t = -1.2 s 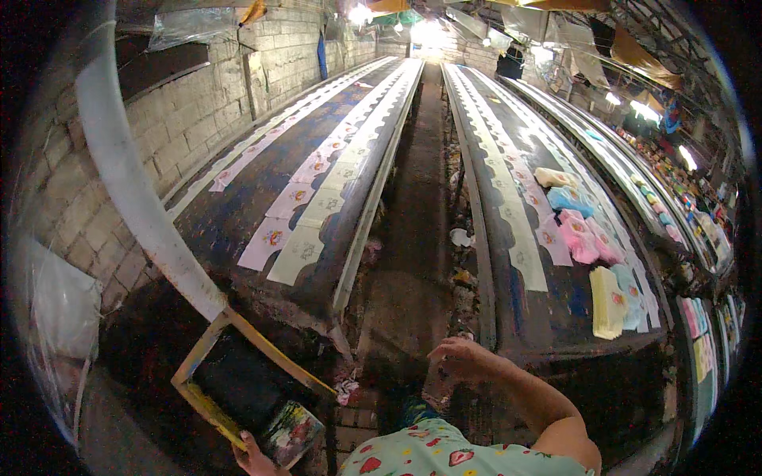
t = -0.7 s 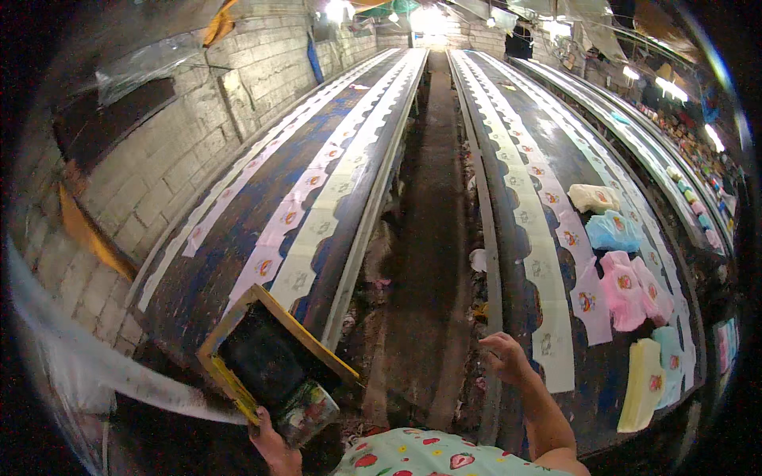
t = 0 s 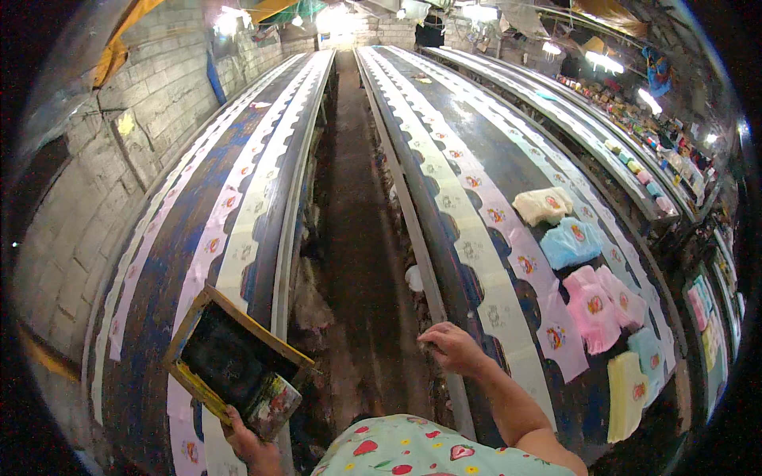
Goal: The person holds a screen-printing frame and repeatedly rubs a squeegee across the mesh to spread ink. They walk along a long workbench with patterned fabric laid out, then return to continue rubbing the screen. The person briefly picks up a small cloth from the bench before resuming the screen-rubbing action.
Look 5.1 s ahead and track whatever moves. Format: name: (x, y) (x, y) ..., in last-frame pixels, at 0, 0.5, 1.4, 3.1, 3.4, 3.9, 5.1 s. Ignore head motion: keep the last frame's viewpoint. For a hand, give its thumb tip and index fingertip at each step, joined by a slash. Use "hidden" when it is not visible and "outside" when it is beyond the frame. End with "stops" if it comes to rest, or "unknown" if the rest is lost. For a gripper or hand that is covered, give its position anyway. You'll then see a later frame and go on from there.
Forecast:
wooden screen-printing frame: (235, 361) (253, 283) (283, 166) (268, 143) (266, 134) (274, 125) (290, 125)
paint-stained squeegee: (273, 406) (287, 324) (297, 190) (294, 140) (291, 132) (295, 122) (310, 120)
left hand: (227, 407)/(228, 402) (242, 318)/(244, 330) (272, 178)/(271, 188) (281, 141)/(278, 151) (281, 129)/(277, 139) (289, 114)/(290, 122) (304, 108)/(308, 119)
right hand: (429, 350)/(421, 341) (393, 301)/(383, 294) (381, 166)/(375, 162) (296, 114)/(290, 108) (282, 112)/(277, 107) (266, 115)/(265, 112) (254, 115)/(251, 118)

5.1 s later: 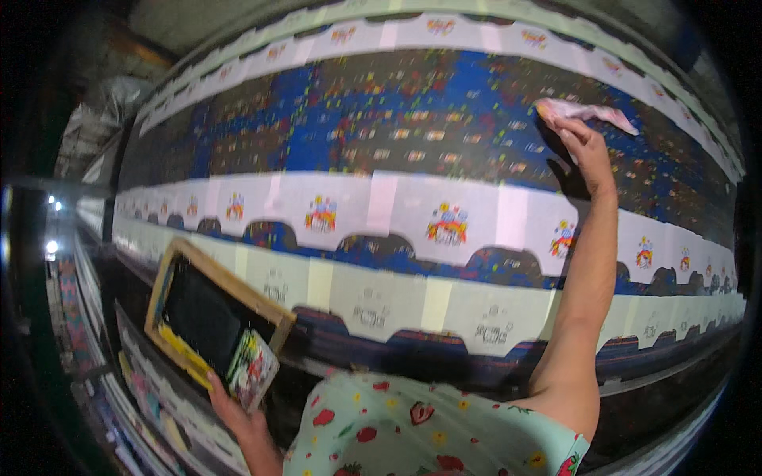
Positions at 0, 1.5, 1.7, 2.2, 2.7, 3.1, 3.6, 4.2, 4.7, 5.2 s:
wooden screen-printing frame: (214, 321) (215, 350) (215, 362) (187, 383) (164, 364) (141, 330) (131, 309) (115, 305) (104, 289) (102, 280)
paint-stained squeegee: (251, 370) (238, 412) (232, 417) (203, 424) (180, 404) (148, 365) (139, 340) (124, 330) (108, 310) (106, 299)
small crumpled pink cloth: (574, 113) (261, 357) hidden hidden hidden hidden hidden hidden hidden hidden
left hand: (207, 373)/(217, 364) (193, 389)/(194, 377) (194, 388)/(195, 368) (169, 396)/(176, 378) (154, 380)/(160, 364) (130, 342)/(137, 330) (122, 321)/(130, 314) (111, 320)/(117, 314) (99, 301)/(103, 297) (99, 294)/(103, 291)
right hand: (565, 135)/(560, 126) (292, 339)/(287, 325) (260, 350)/(254, 339) (210, 346)/(207, 339) (186, 331)/(185, 328) (167, 297)/(168, 296) (161, 270)/(164, 270) (128, 273)/(130, 274) (121, 253)/(125, 256) (112, 257)/(114, 261)

